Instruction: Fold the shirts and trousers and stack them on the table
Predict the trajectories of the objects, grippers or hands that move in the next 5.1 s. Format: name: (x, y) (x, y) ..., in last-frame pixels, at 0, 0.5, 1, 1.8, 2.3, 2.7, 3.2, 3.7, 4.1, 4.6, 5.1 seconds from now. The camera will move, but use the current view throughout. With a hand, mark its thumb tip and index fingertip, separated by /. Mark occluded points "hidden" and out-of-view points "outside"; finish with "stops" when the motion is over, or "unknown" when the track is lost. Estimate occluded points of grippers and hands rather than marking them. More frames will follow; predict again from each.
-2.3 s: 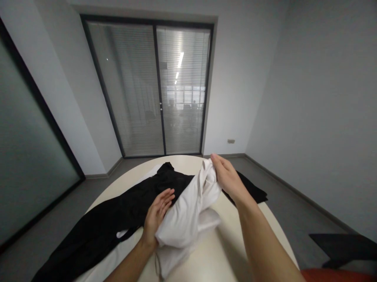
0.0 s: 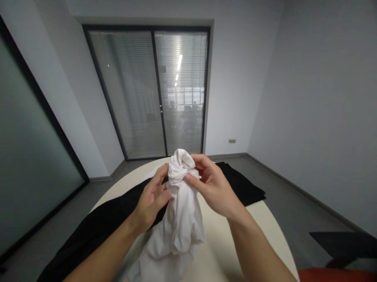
white shirt: hidden (143, 208) (132, 206) (109, 218) stops
black T-shirt with pink print: (243, 186) (243, 186) (232, 181) (181, 224) (167, 226) (170, 222) (166, 220) (158, 222) (149, 223) (160, 205) (144, 204)
plain black garment: (109, 219) (109, 219) (109, 219) (109, 219) (109, 219) (109, 219) (109, 219) (109, 219) (109, 219) (109, 219) (87, 229)
right hand: (182, 174)/(183, 159) (196, 159)/(199, 143) (231, 180)/(239, 179) (193, 185)/(182, 179) (181, 199)/(179, 188) (190, 166)/(189, 174) (202, 155)/(194, 156) (180, 232)/(175, 159) (157, 194)/(168, 161) unknown

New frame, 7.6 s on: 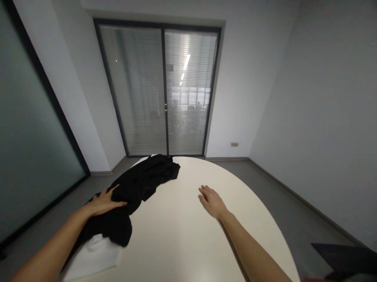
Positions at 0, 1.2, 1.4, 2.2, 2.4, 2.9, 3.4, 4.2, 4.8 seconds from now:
black T-shirt with pink print: hidden (124, 198) (124, 198) (124, 198) (124, 198) (124, 198) (124, 198) (133, 196) (140, 194)

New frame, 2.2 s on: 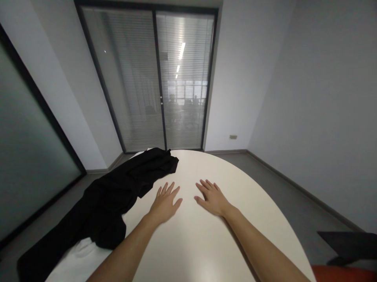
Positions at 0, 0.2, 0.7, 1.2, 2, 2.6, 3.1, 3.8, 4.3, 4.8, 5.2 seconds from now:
black T-shirt with pink print: (115, 196) (115, 196) (115, 196) (115, 196) (124, 193) (131, 192) (138, 194) (155, 205) (162, 212) (177, 209) (184, 200)

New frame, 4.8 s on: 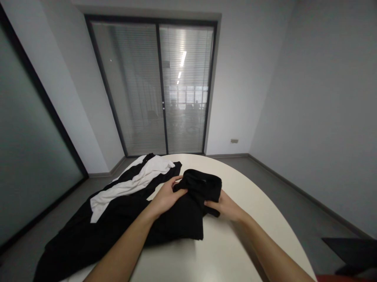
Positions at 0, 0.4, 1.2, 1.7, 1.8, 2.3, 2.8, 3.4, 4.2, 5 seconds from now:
black T-shirt with pink print: (180, 211) (186, 202) (175, 198) (176, 198) (181, 195) (178, 199) (184, 204) (192, 203) (193, 202) (190, 204)
left hand: (186, 189)/(185, 176) (176, 183)/(173, 170) (163, 184)/(171, 176) (178, 191)/(173, 181) (180, 202)/(177, 187) (154, 175)/(158, 173) (166, 182)/(165, 178) (161, 192)/(166, 183) (161, 190)/(170, 183) (145, 187)/(143, 180)
right hand: (204, 203)/(200, 191) (216, 184)/(215, 178) (215, 191)/(220, 173) (217, 189)/(226, 171) (214, 192)/(217, 179) (204, 200)/(201, 199) (215, 187)/(212, 180) (232, 177)/(234, 174) (203, 220)/(201, 221) (229, 201)/(235, 198)

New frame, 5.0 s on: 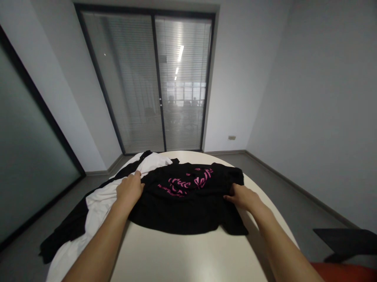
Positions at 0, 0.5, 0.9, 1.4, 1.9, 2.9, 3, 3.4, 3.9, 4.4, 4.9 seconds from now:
black T-shirt with pink print: (187, 199) (190, 196) (191, 200) (190, 199) (193, 193) (189, 188) (191, 187) (192, 192) (193, 196) stops
left hand: (142, 183)/(140, 177) (138, 183)/(138, 179) (149, 183)/(147, 176) (148, 191)/(149, 181) (169, 227)/(171, 210) (156, 193)/(157, 191) (156, 193)/(157, 192) (166, 213)/(168, 204) (162, 218)/(163, 223) (164, 215)/(169, 204) (164, 219)/(167, 219)
right hand: (226, 196)/(231, 193) (245, 177)/(246, 173) (229, 178)/(228, 171) (199, 212)/(200, 210) (193, 208)/(191, 207) (227, 183)/(224, 180) (233, 183)/(230, 180) (248, 185)/(248, 189) (235, 196)/(240, 200) (227, 207)/(220, 206) (226, 214)/(227, 216)

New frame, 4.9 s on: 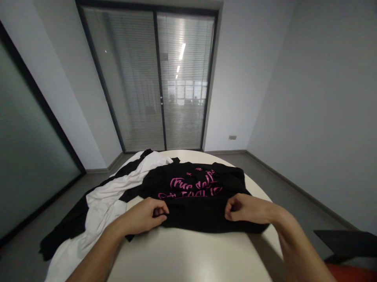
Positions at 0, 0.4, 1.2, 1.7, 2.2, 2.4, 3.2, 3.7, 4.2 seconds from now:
black T-shirt with pink print: (193, 198) (198, 211) (197, 211) (197, 213) (195, 213) (199, 209) (195, 216) (193, 218) (194, 219)
left hand: (165, 219)/(168, 219) (162, 258)/(166, 252) (153, 196)/(153, 192) (152, 194)/(147, 193) (154, 190)/(153, 177) (154, 196)/(155, 184) (148, 191)/(143, 184) (144, 190)/(142, 178) (144, 190)/(146, 175)
right hand: (228, 215)/(229, 217) (234, 219)/(240, 224) (181, 273)/(175, 254) outside/(174, 269) (174, 258)/(165, 251) (184, 233)/(166, 222) outside/(149, 276) outside outside/(141, 274)

